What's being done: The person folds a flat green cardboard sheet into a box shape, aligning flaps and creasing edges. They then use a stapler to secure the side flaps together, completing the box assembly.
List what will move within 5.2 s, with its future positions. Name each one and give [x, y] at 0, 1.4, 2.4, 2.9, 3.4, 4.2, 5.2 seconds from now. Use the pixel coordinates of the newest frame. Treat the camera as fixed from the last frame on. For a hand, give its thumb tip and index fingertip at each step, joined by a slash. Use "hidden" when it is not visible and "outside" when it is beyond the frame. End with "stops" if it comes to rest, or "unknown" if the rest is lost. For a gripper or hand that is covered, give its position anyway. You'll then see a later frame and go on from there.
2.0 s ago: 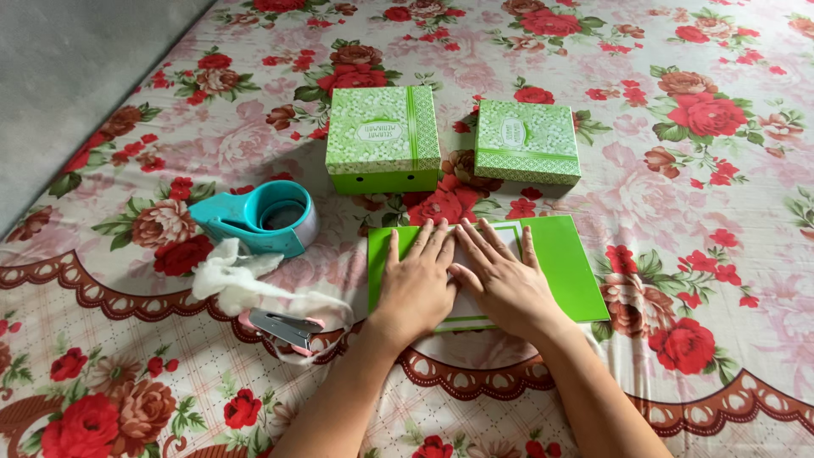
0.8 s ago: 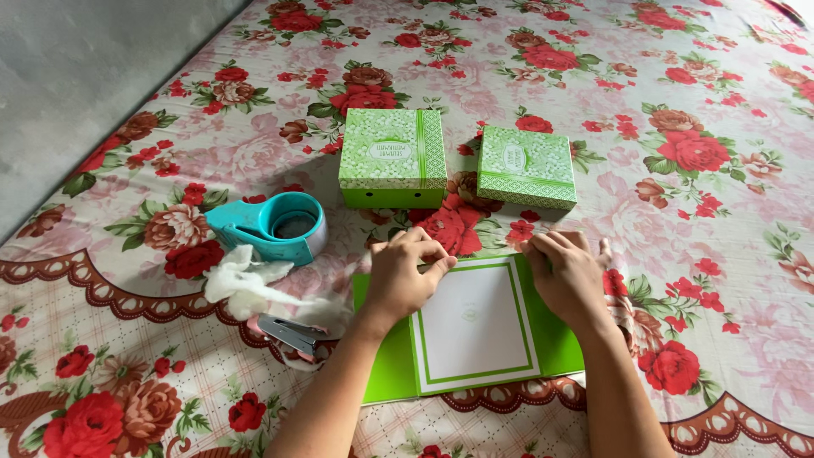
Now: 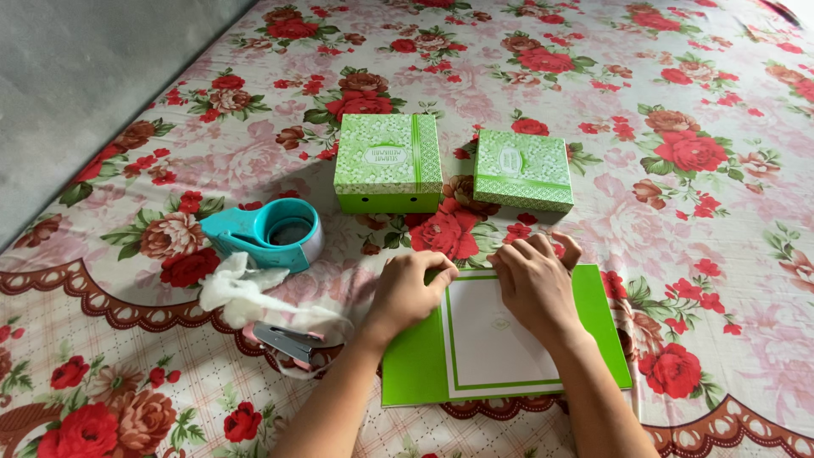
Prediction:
green cardboard box blank: [501, 333] [498, 294] [491, 288] [487, 283] [488, 290] [470, 266] [464, 270]
left hand: [455, 271]/[453, 270] [483, 308]/[472, 248] [470, 278]/[453, 237] [462, 274]/[442, 232] [465, 282]/[447, 237] [420, 266]/[407, 257] [439, 282]/[438, 261]
right hand: [495, 259]/[498, 261] [479, 275]/[482, 235] [486, 270]/[497, 230] [501, 257]/[538, 221] [474, 280]/[496, 237] [529, 284]/[603, 251] [525, 278]/[548, 232]

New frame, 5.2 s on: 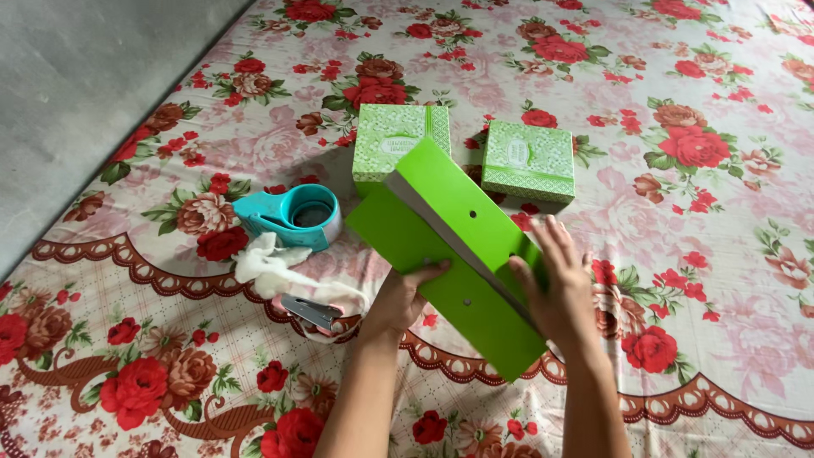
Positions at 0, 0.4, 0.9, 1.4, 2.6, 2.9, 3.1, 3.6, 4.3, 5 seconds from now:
green cardboard box blank: [460, 254] [482, 261] [469, 254] [468, 249] [514, 280] [517, 282] [519, 281] [519, 284] [536, 284] [530, 287]
left hand: [439, 264]/[439, 247] [456, 265]/[427, 222] [455, 259]/[394, 204] [366, 234]/[380, 239] [421, 266]/[397, 223] [408, 256]/[407, 227] [401, 254]/[419, 239] [425, 278]/[434, 270] [435, 246]/[430, 246] [434, 256]/[419, 212]
right hand: [512, 262]/[534, 223] [524, 261]/[524, 263] [524, 263]/[515, 240] [558, 274]/[577, 237] [493, 342]/[492, 259] [458, 340]/[447, 269] [442, 343]/[444, 264] [438, 326]/[442, 263] [468, 298]/[458, 260] [468, 260]/[457, 239]

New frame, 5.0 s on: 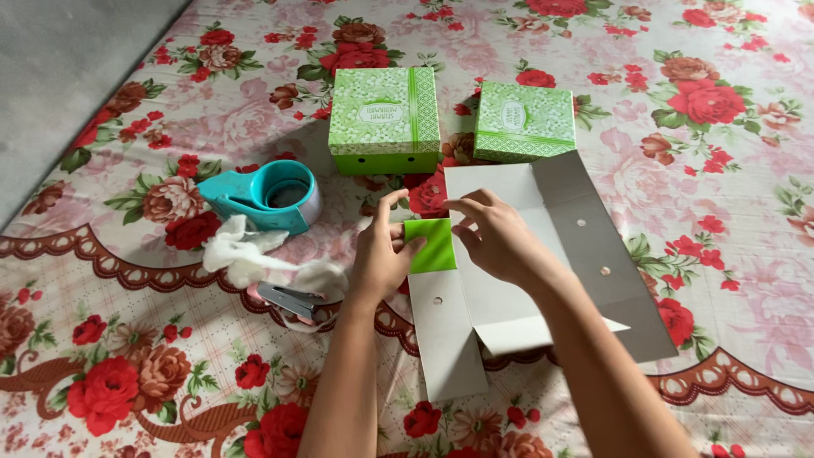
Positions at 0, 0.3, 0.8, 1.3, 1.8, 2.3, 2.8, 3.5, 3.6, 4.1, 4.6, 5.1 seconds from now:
green cardboard box blank: [524, 271] [514, 278] [515, 274] [503, 279] [503, 281] [509, 286] [493, 279] [490, 277] [490, 278] [491, 279] [489, 292] [498, 313]
left hand: [421, 241]/[402, 194] [423, 237]/[408, 193] [425, 237]/[416, 240] [395, 216]/[392, 217] [395, 212]/[388, 219] [417, 228]/[406, 224] [434, 264]/[425, 232] [432, 256]/[424, 222] [434, 256]/[426, 222] [419, 238]/[422, 217] [405, 251]/[408, 203] [439, 275]/[458, 243]
right hand: [457, 244]/[445, 222] [460, 226]/[445, 207] [454, 210]/[451, 207] [410, 211]/[406, 207] [407, 224]/[410, 217] [433, 231]/[434, 216] [551, 234]/[522, 171] [566, 271]/[549, 228] [564, 270]/[547, 227] [563, 266]/[545, 227] [559, 254]/[570, 230] [562, 258]/[551, 206]

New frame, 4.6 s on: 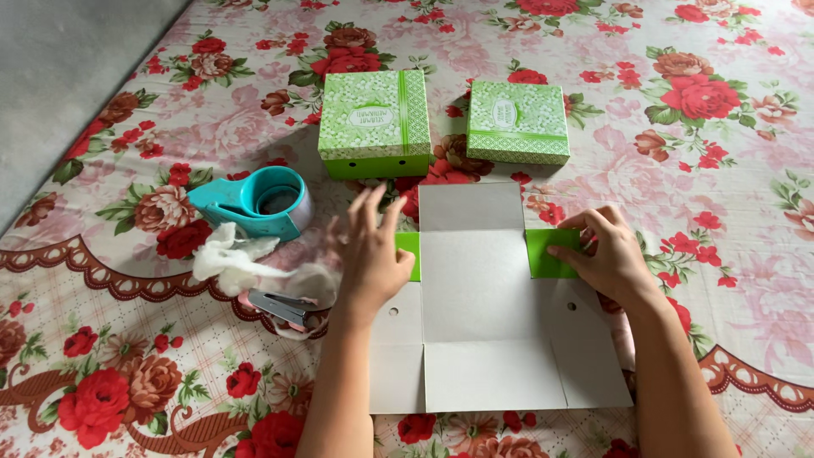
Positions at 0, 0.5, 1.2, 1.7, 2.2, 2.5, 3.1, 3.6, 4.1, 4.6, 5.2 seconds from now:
green cardboard box blank: [483, 291] [492, 312] [496, 295] [498, 295] [493, 294] [495, 293] [490, 296] [502, 317] [497, 331] [497, 330] [489, 316]
left hand: [398, 252]/[399, 203] [431, 275]/[450, 242] [465, 263]/[458, 213] [461, 257]/[450, 221] [424, 253]/[410, 228] [416, 243]/[401, 227] [411, 219]/[401, 219] [416, 232]/[408, 227] [430, 251]/[428, 250] [433, 246]/[432, 241] [416, 221]/[415, 225]
right hand: [554, 251]/[565, 226] [556, 255]/[543, 202] [480, 262]/[500, 224] [519, 240]/[532, 212] [523, 240]/[559, 205] [527, 243]/[559, 211] [503, 250]/[523, 206] [589, 224]/[585, 226] [601, 218]/[595, 225] [554, 228]/[559, 219] [548, 227]/[545, 220]

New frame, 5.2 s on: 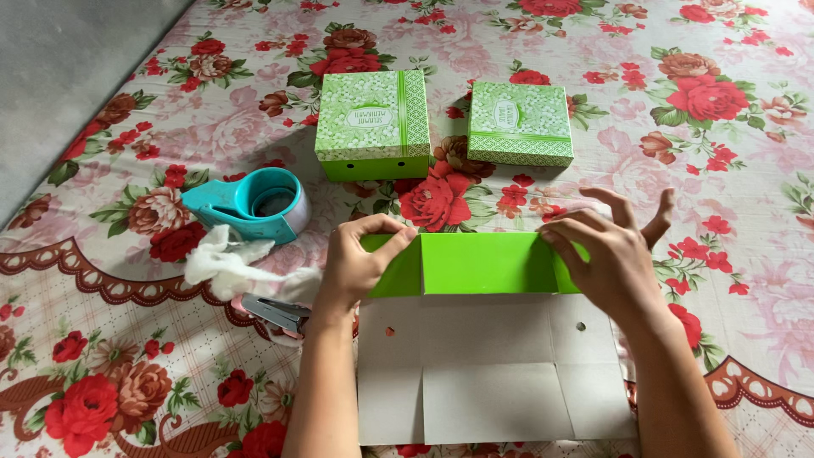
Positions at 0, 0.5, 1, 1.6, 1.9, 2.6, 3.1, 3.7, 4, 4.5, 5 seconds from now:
green cardboard box blank: [490, 331] [496, 319] [493, 328] [489, 329] [486, 316] [500, 330] [490, 303] [492, 308] [427, 244] [460, 258] [453, 305]
left hand: [413, 230]/[412, 235] [403, 214]/[406, 231] [437, 254]/[441, 236] [416, 266]/[428, 235] [395, 225]/[402, 226] [426, 248]/[416, 227] [412, 236]/[425, 202] [504, 304]/[485, 238] [472, 281]/[484, 222] [458, 258]/[489, 260] [439, 428]/[473, 375]
right hand: [552, 237]/[549, 230] [527, 234]/[529, 230] [463, 283]/[450, 231] [586, 254]/[582, 228] [595, 237]/[584, 234] [511, 285]/[497, 242] [552, 273]/[582, 221] [580, 250]/[570, 221] [613, 252]/[528, 217] [490, 304]/[484, 218] [499, 327]/[470, 263]

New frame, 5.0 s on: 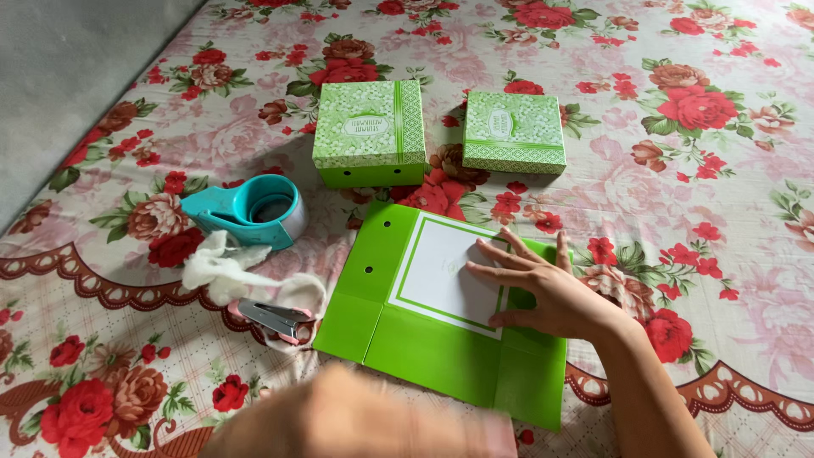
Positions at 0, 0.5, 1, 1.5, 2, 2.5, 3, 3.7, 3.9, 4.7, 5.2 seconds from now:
green cardboard box blank: [448, 305] [448, 306] [486, 303] [476, 303] [474, 307] [473, 306] [469, 301] [469, 300] [464, 303] [467, 299] [460, 315]
left hand: [430, 426]/[464, 374] [465, 263]/[437, 209] [408, 268]/[438, 213] [428, 247]/[373, 207] [428, 248]/[426, 216] [454, 259]/[426, 217] [437, 259]/[387, 213] [442, 260]/[396, 219] [440, 260]/[383, 214] [421, 254]/[383, 214] [371, 228]/[356, 207]
right hand: [493, 328]/[464, 264] [483, 305]/[479, 242] [452, 259]/[445, 218] [519, 252]/[549, 217] [466, 256]/[492, 220] [472, 255]/[483, 216] [532, 250]/[544, 219] [488, 253]/[519, 211] [512, 254]/[549, 215] [497, 251]/[514, 215] [488, 263]/[528, 212]

